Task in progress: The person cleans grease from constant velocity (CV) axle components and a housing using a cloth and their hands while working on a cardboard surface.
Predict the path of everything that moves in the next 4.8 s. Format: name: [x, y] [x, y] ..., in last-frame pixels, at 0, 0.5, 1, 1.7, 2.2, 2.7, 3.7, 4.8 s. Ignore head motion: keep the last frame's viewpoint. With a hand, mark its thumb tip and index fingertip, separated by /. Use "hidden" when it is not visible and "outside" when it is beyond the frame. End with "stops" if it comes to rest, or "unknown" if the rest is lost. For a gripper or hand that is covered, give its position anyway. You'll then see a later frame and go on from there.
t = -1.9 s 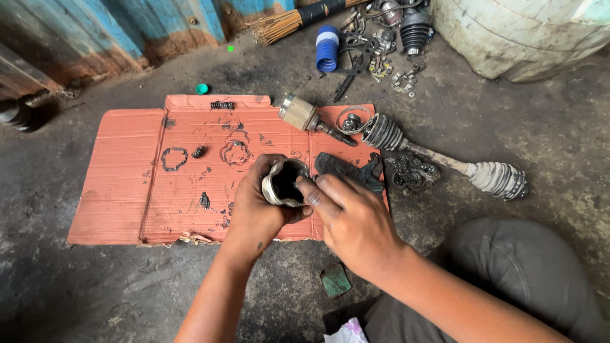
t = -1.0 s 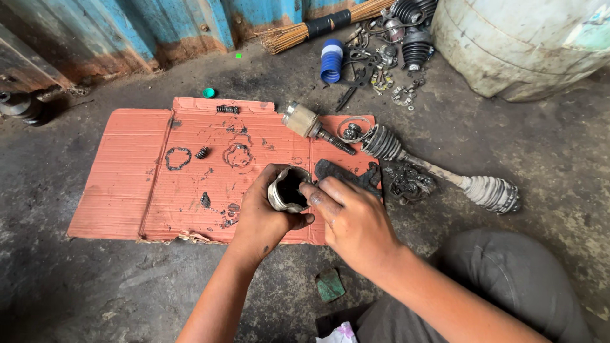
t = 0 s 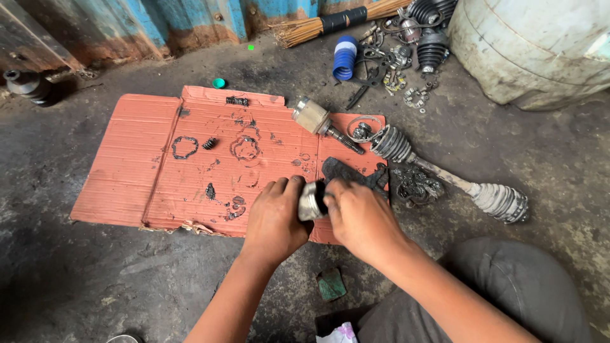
metal CV joint housing: [312, 201] [304, 200] [305, 210] [296, 215] [299, 215] stops
green-handled screwdriver: [317, 199] [318, 202] [327, 197] [320, 200] hidden hidden [379, 174] [375, 197]
left hand: [302, 218]/[301, 185] [318, 217]/[304, 184] [315, 240]/[308, 199] [297, 250]/[307, 210] [301, 247]/[308, 209] stops
right hand: [327, 201]/[331, 198] [331, 202]/[320, 194] [342, 195]/[337, 191] [333, 206]/[325, 198] [317, 215]/[317, 205] [315, 224]/[310, 209] [379, 178]/[382, 173] [373, 205]/[376, 192]

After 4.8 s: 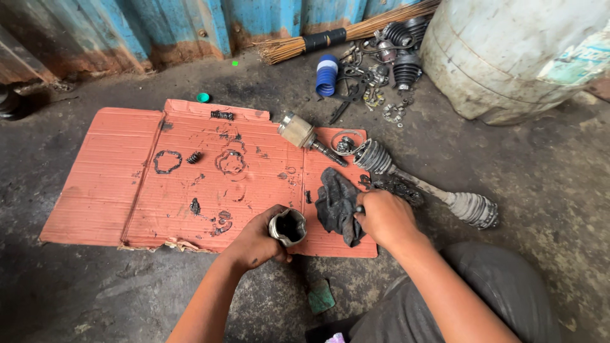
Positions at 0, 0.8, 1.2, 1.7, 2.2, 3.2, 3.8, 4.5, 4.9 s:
metal CV joint housing: [288, 227] [286, 227] [285, 222] [285, 227] [285, 228] [280, 274] [295, 272] [307, 261] [316, 267]
green-handled screwdriver: [359, 209] [383, 268] stops
dark grey rag: [339, 205] [365, 209] [410, 199] [380, 213] [380, 189] [318, 240] [322, 225] [342, 211] [333, 216]
left hand: [288, 260]/[294, 219] [284, 260]/[297, 222] [282, 255]/[296, 218] [283, 261]/[294, 221] [285, 261]/[295, 222] [250, 305]/[259, 277] [275, 300]/[275, 272] [292, 297]/[320, 251] [300, 288]/[334, 242]
right hand: [357, 216]/[359, 204] [361, 207]/[357, 197] [365, 169]/[371, 173] [368, 203]/[365, 190] [365, 187]/[361, 157] [295, 292]/[305, 281] [310, 272]/[325, 274] [351, 261]/[347, 232] [349, 290]/[368, 274]

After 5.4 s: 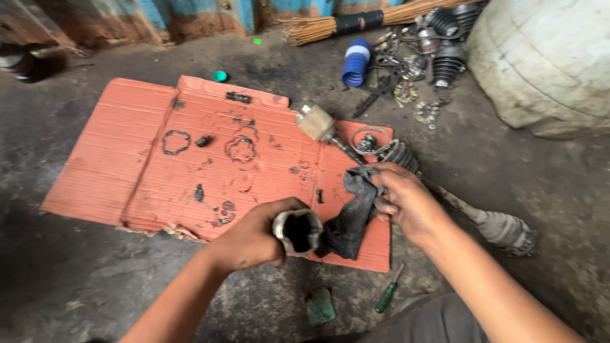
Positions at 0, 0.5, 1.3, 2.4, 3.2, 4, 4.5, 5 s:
metal CV joint housing: [298, 232] [299, 233] [302, 235] [296, 252] [294, 256] [290, 262] [283, 233] [280, 226]
dark grey rag: [353, 213] [361, 216] [366, 217] [353, 223] [341, 238] [333, 239] [335, 223] [352, 210]
left hand: [279, 262]/[310, 222] [282, 267]/[309, 225] [286, 268]/[307, 224] [270, 271]/[291, 247] [265, 284]/[274, 256] [259, 270]/[274, 253] [270, 260]/[291, 220] [272, 259]/[294, 219]
right hand: [380, 178]/[370, 170] [383, 179]/[385, 170] [400, 157]/[388, 173] [331, 276]/[314, 264] [320, 290]/[310, 284] [322, 298]/[315, 290] [362, 237]/[355, 237] [372, 181]/[370, 166]

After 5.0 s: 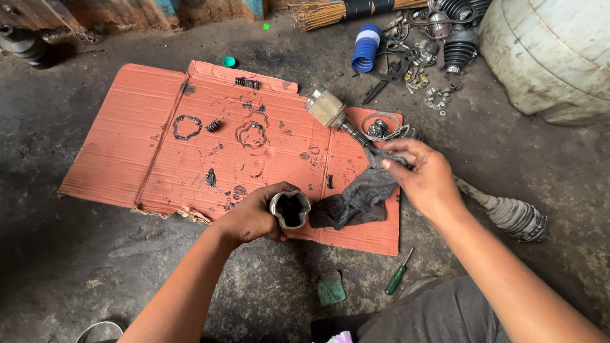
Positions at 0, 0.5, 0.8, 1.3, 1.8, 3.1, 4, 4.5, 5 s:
metal CV joint housing: [290, 209] [293, 209] [288, 206] [288, 205] [289, 193] [298, 211] [306, 204] [291, 195] [294, 198]
dark grey rag: [362, 193] [361, 194] [354, 194] [352, 194] [324, 192] [315, 197] [326, 190] [353, 156] [329, 180]
left hand: [282, 240]/[303, 202] [282, 239]/[303, 200] [283, 235]/[303, 201] [281, 237]/[302, 201] [284, 228]/[297, 193] [284, 238]/[304, 204] [304, 222]/[309, 190] [283, 226]/[299, 188] [289, 229]/[303, 189]
right hand: [384, 165]/[382, 150] [375, 169]/[379, 150] [366, 175]/[365, 167] [361, 158]/[362, 160] [322, 170]/[322, 170] [319, 210]/[327, 188] [320, 207]/[321, 185] [399, 150]/[374, 136] [331, 179]/[337, 175]

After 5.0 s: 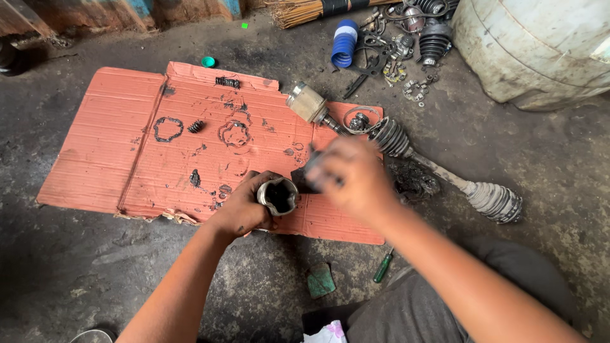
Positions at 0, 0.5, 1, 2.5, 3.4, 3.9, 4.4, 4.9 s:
metal CV joint housing: [277, 196] [288, 200] [296, 206] [292, 210] [281, 198] [303, 214] [303, 225] [293, 212]
dark grey rag: [310, 175] [309, 182] [314, 181] [341, 183] [375, 158] [345, 188] [342, 198] [345, 220]
left hand: [274, 227]/[286, 186] [283, 221]/[294, 188] [285, 225]/[297, 196] [272, 230]/[290, 196] [265, 227]/[291, 194] [292, 232]/[301, 198] [290, 226]/[304, 204] [276, 236]/[297, 202]
right hand: [312, 175]/[318, 170] [316, 223]/[302, 208] [324, 224]/[313, 219] [364, 179]/[353, 181] [398, 130]/[395, 133] [325, 225]/[315, 216] [327, 247]/[318, 240] [349, 212]/[340, 199]

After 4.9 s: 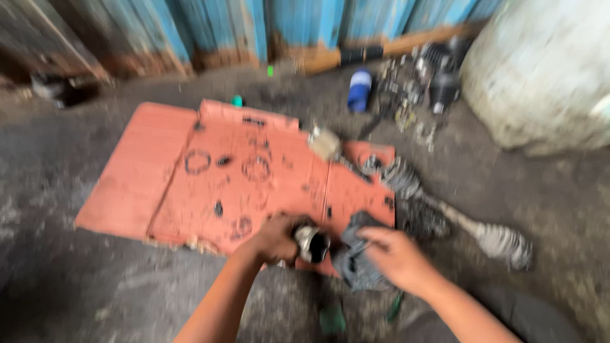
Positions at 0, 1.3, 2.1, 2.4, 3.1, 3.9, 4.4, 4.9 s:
metal CV joint housing: [312, 244] [311, 234] [312, 233] [313, 234] [314, 242] [293, 230] [299, 227] [316, 248]
dark grey rag: [362, 255] [367, 239] [370, 220] [369, 215] [341, 283] [346, 222] [342, 223] [328, 244]
left hand: [295, 266]/[316, 234] [293, 258]/[315, 226] [294, 258]/[315, 226] [295, 261]/[316, 227] [295, 261]/[317, 227] [284, 257]/[306, 222] [279, 254]/[309, 224] [296, 259]/[320, 240]
right hand: [367, 247]/[357, 234] [400, 208]/[410, 197] [344, 251]/[348, 243] [377, 207]/[378, 204] [326, 242]/[327, 230] [373, 223]/[356, 188] [347, 215]/[339, 194] [328, 244]/[323, 228]

